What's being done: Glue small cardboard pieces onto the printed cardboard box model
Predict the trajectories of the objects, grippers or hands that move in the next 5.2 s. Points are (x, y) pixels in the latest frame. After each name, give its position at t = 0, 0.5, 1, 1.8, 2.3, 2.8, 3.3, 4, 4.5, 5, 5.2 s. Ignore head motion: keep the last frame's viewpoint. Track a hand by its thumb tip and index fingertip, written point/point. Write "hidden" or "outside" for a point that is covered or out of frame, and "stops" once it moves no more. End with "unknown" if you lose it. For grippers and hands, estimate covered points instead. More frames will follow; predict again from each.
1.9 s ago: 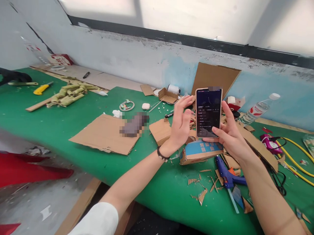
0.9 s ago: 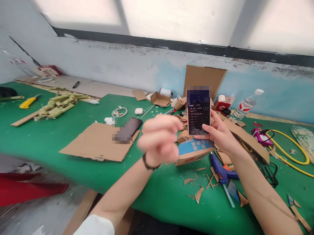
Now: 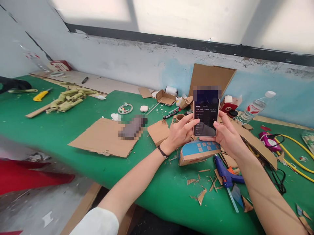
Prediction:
pink-edged smartphone: (206, 113) (206, 113) (205, 112) (184, 105) (158, 115) (157, 118) stops
blue-printed cardboard box model: (200, 152) (200, 152) (200, 152) (200, 152) (200, 152) (200, 152) (201, 151) (196, 143) (202, 150) (201, 157) (201, 157)
left hand: (190, 127)/(197, 121) (189, 128)/(195, 118) (191, 123)/(187, 103) (194, 103)/(180, 91) (165, 115)/(153, 105) (165, 118)/(154, 108) (200, 168)/(209, 140) (194, 154)/(187, 126) (197, 163)/(197, 139) (178, 127)/(185, 114) (186, 120)/(191, 116)
right hand: (212, 120)/(210, 111) (213, 120)/(210, 111) (209, 123)/(209, 107) (226, 118)/(215, 103) (241, 136)/(235, 130) (215, 154)/(215, 142) (236, 145)/(232, 134) (220, 149)/(218, 137) (210, 157)/(213, 141) (211, 164)/(214, 146) (213, 162)/(214, 147)

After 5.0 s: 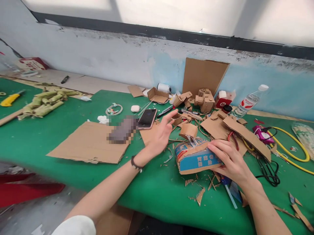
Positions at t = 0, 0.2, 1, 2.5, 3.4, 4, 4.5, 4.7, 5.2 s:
blue-printed cardboard box model: (198, 157) (198, 157) (195, 157) (197, 157) (196, 156) (196, 156) (197, 154) (199, 151) (204, 151)
left hand: (172, 127)/(179, 113) (180, 119)/(185, 114) (188, 130)/(181, 130) (192, 141)/(189, 137) (192, 139)/(197, 130) (193, 140)/(198, 131) (185, 133)/(195, 130) (188, 142)/(195, 127) (196, 184)/(196, 129)
right hand: (208, 163)/(210, 145) (210, 161)/(211, 146) (209, 160)/(207, 147) (206, 162)/(206, 145) (205, 161)/(206, 144) (205, 161)/(206, 144) (211, 154)/(211, 139) (216, 149)/(215, 134) (219, 147)/(218, 133)

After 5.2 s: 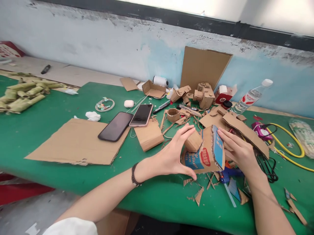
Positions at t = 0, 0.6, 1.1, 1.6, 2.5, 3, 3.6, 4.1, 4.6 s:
blue-printed cardboard box model: (204, 150) (204, 152) (203, 151) (203, 148) (203, 144) (201, 154) (200, 153) (202, 151) (212, 158)
left hand: (195, 185)/(196, 128) (199, 175)/(198, 133) (196, 176)/(191, 128) (183, 138)/(186, 122) (190, 158)/(188, 119) (188, 185)/(194, 130) (188, 182)/(198, 130) (189, 175)/(199, 127) (202, 182)/(219, 136)
right hand: (219, 146)/(219, 132) (220, 149)/(220, 134) (219, 145)/(218, 132) (221, 143)/(219, 131) (224, 144)/(221, 132) (216, 152)/(219, 140) (213, 152)/(217, 141) (253, 143)/(239, 135) (309, 102)/(291, 125)

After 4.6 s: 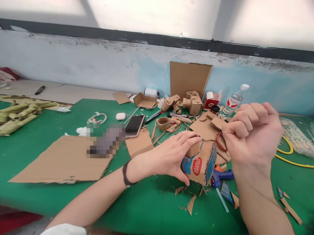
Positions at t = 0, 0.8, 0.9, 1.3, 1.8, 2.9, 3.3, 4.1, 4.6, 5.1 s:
blue-printed cardboard box model: (199, 162) (200, 160) (200, 160) (200, 160) (199, 159) (196, 162) (195, 158) (196, 159) (197, 160) (186, 172)
left hand: (191, 189)/(203, 140) (191, 188)/(206, 139) (191, 189)/(206, 140) (190, 189)/(206, 139) (191, 189)/(205, 139) (191, 186)/(201, 141) (191, 181)/(201, 135) (192, 184)/(204, 138) (192, 186)/(206, 136) (204, 168)/(203, 141)
right hand: (265, 103)/(259, 124) (242, 108)/(250, 124) (240, 106)/(250, 124) (240, 106)/(249, 123) (238, 106)/(245, 122) (185, 110)/(193, 134) (194, 104)/(201, 127) (218, 103)/(227, 116) (216, 102)/(229, 115) (209, 102)/(217, 117)

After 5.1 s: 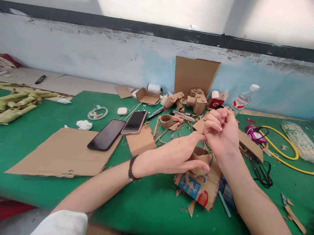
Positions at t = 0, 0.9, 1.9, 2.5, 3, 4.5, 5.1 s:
blue-printed cardboard box model: (199, 180) (199, 180) (199, 180) (199, 180) (199, 180) (187, 150) (187, 155)
left hand: (210, 171)/(209, 142) (206, 137)/(200, 137) (202, 141)/(196, 142) (196, 126)/(189, 139) (210, 145)/(190, 138) (177, 148)/(178, 114) (171, 156)/(178, 124)
right hand: (219, 101)/(226, 118) (226, 102)/(222, 130) (215, 108)/(224, 125) (227, 106)/(237, 123) (234, 101)/(241, 122) (194, 150)/(195, 133) (199, 150)/(195, 134)

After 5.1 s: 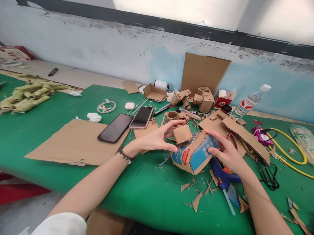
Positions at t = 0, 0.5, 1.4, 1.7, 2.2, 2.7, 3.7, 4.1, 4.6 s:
blue-printed cardboard box model: (194, 152) (194, 153) (195, 153) (195, 152) (196, 151) (198, 147) (201, 145) (202, 142) (196, 150)
left hand: (179, 152)/(186, 121) (184, 148)/(188, 125) (182, 175)/(191, 127) (182, 176)/(189, 127) (185, 179)/(191, 127) (189, 172)/(193, 124) (192, 166)/(198, 124) (193, 165)/(200, 120) (180, 132)/(190, 126)
right hand: (206, 147)/(203, 131) (207, 150)/(204, 133) (208, 149)/(204, 132) (208, 148)/(204, 131) (209, 146)/(205, 130) (210, 140)/(208, 126) (213, 138)/(210, 125) (217, 139)/(215, 124) (197, 155)/(206, 130)

